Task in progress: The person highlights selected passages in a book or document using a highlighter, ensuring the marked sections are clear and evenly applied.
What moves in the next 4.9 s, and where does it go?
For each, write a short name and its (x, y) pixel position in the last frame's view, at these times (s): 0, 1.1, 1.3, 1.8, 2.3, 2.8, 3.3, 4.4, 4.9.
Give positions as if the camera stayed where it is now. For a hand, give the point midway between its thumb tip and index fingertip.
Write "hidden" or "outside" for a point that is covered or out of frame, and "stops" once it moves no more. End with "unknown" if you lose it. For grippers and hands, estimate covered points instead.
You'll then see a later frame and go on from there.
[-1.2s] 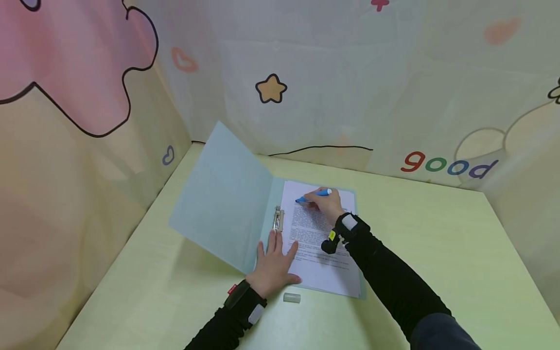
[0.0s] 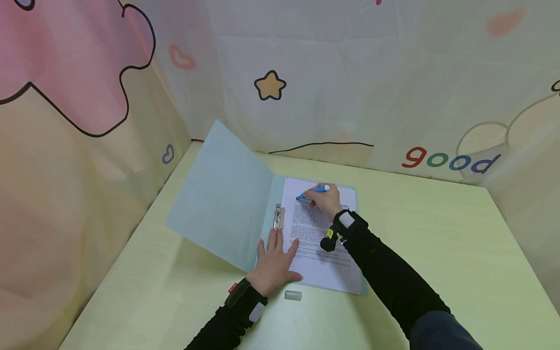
blue highlighter: (313, 193) (315, 193) (317, 194) (318, 193) (320, 193) (321, 193) (323, 194) (327, 194) (329, 194)
right hand: (309, 193) (311, 194) (312, 194) (313, 194) (315, 195) (317, 194) (318, 195) (322, 195) (324, 196)

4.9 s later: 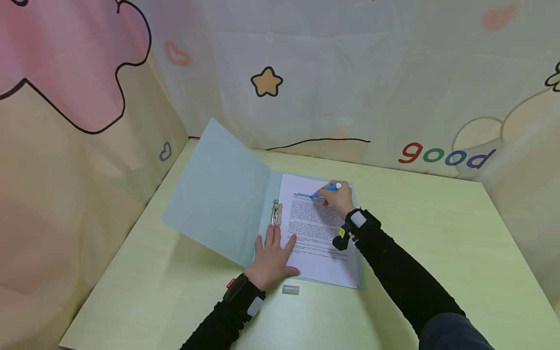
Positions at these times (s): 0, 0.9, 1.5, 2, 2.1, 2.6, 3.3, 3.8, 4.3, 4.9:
blue highlighter: (326, 191) (329, 191) (330, 191) (333, 192) (333, 193) (335, 193) (337, 193) (340, 194) stops
right hand: (321, 192) (324, 192) (325, 192) (327, 193) (328, 193) (330, 193) (332, 193) (334, 193) stops

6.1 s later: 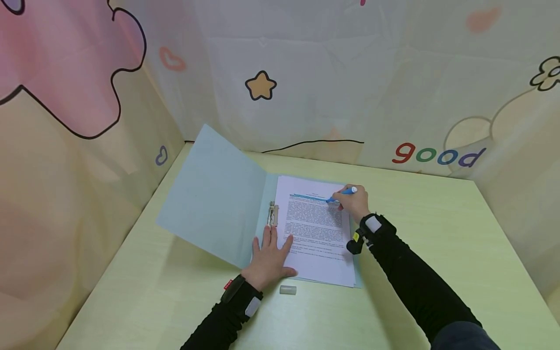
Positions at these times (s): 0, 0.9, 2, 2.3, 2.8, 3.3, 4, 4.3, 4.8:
blue highlighter: (342, 195) (345, 196) (350, 196) (351, 197) (354, 196) (355, 197) (341, 186) (315, 193) (312, 196)
right hand: (336, 195) (338, 195) (343, 195) (344, 195) (346, 196) (347, 196) (333, 180) (311, 187) (307, 193)

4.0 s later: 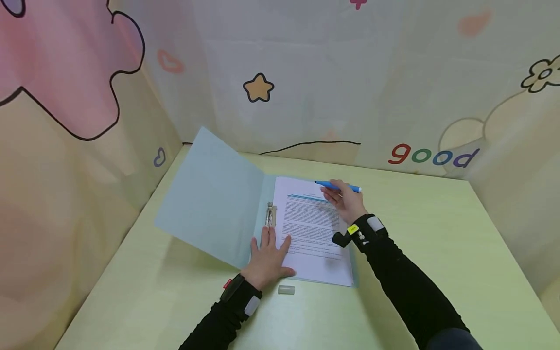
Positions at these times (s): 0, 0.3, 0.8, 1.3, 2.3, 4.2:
blue highlighter: (338, 187) (313, 194) (310, 196) (310, 196) (306, 193) (303, 192)
right hand: (330, 181) (309, 188) (305, 194) (305, 194) (300, 191) (298, 193)

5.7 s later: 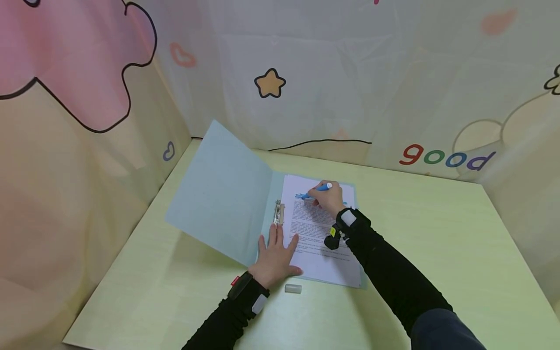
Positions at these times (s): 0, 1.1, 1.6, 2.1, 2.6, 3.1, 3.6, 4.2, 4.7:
blue highlighter: (317, 192) (321, 192) (323, 192) (326, 193) (328, 193) (330, 194) (332, 194) stops
right hand: (312, 193) (317, 193) (319, 193) (321, 194) (323, 194) (324, 194) (327, 194) stops

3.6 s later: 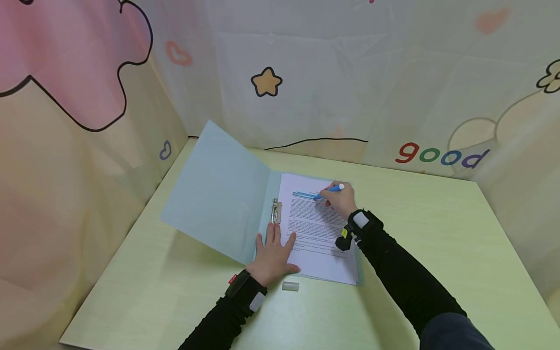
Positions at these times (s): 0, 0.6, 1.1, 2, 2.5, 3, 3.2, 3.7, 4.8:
blue highlighter: (329, 193) (331, 193) (333, 193) (336, 194) (337, 195) (338, 195) (337, 196) (341, 196) (346, 196)
right hand: (324, 193) (325, 193) (326, 193) (330, 194) (331, 195) (332, 195) (332, 195) (334, 194) (339, 196)

